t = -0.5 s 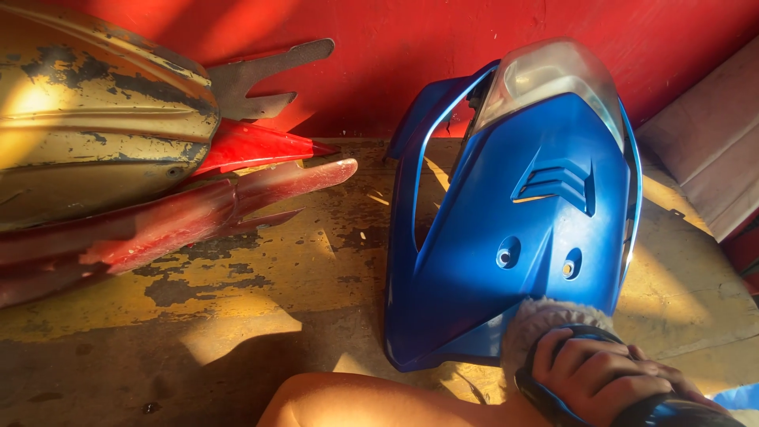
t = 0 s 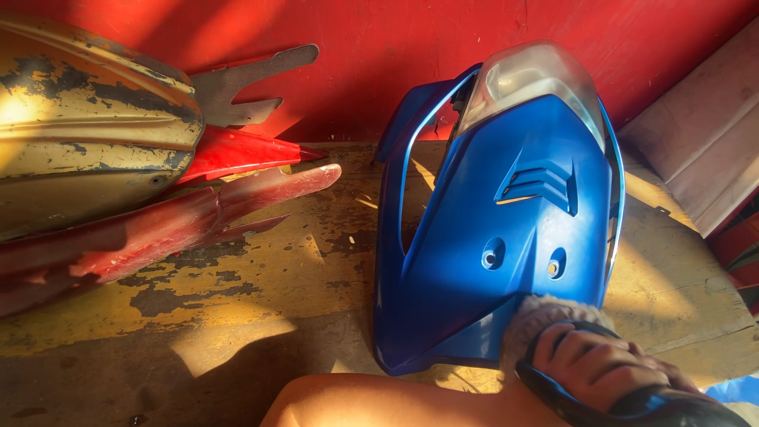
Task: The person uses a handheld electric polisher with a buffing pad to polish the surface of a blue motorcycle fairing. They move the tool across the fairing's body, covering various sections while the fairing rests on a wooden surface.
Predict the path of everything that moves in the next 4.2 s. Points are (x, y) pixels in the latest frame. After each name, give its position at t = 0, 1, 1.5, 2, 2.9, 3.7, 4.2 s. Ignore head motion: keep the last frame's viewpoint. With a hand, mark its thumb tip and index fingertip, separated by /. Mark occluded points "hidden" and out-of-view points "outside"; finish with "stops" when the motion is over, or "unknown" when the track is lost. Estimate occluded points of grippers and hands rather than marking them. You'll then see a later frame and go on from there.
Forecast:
black electric polisher with buffing pad: (599, 374) (628, 363) (660, 355) (598, 325) (562, 309) (575, 325) (567, 342)
left hand: (667, 376)/(656, 367) outside/(665, 363) (671, 404)/(696, 339) (634, 372)/(635, 312) (574, 357)/(553, 284) (585, 388)/(559, 311) (568, 415)/(557, 324)
right hand: (667, 332)/(646, 317) (668, 340)/(641, 330) (682, 362)/(706, 327) outside/(670, 409) (625, 296)/(608, 268) (598, 333)/(584, 308) (591, 325)/(585, 288)

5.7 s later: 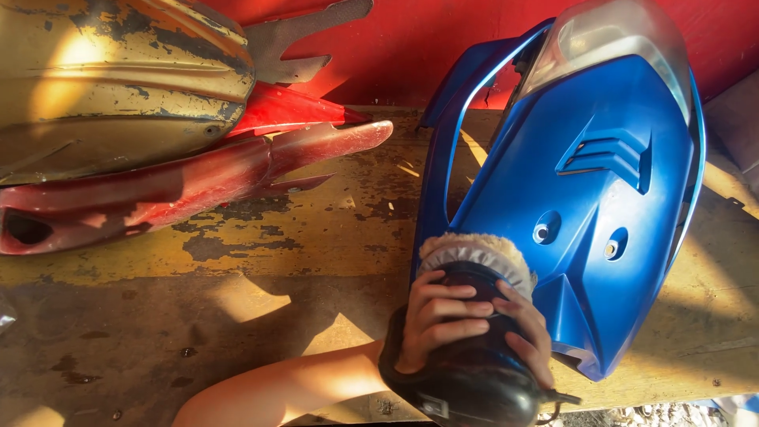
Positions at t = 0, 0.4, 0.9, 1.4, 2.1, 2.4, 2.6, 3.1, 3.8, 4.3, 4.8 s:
black electric polisher with buffing pad: (468, 332) (458, 321) (483, 325) (579, 331) outside (751, 358) (749, 394) (730, 394) (704, 409) (690, 416) outside
left hand: (484, 358)/(479, 322) (468, 344)/(468, 309) (492, 348)/(489, 313) (572, 348)/(574, 309) outside outside outside outside outside outside outside
right hand: (493, 346)/(509, 336) (472, 334)/(495, 324) (484, 335)/(515, 326) (568, 349)/(617, 327) outside outside outside outside/(758, 385) outside/(739, 396) outside outside

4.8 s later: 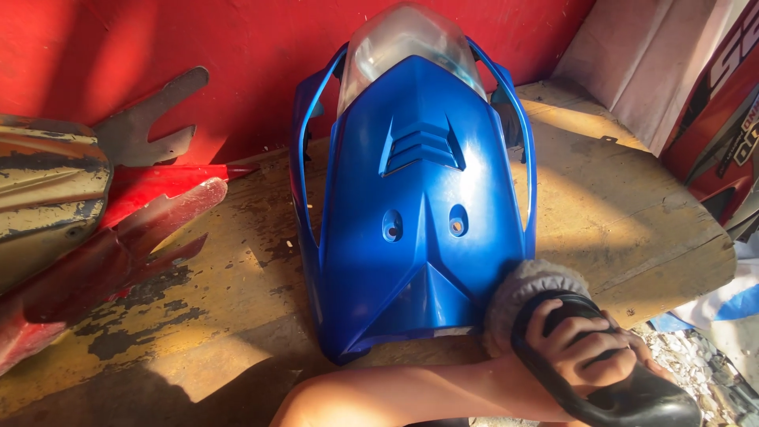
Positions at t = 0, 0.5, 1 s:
black electric polisher with buffing pad: (575, 350) (595, 338) (595, 339)
left hand: (630, 384)/(629, 348) (644, 355)/(629, 342) (643, 365)/(637, 339)
right hand: (635, 378)/(609, 373) (659, 339)/(642, 335) (662, 341)/(650, 342)

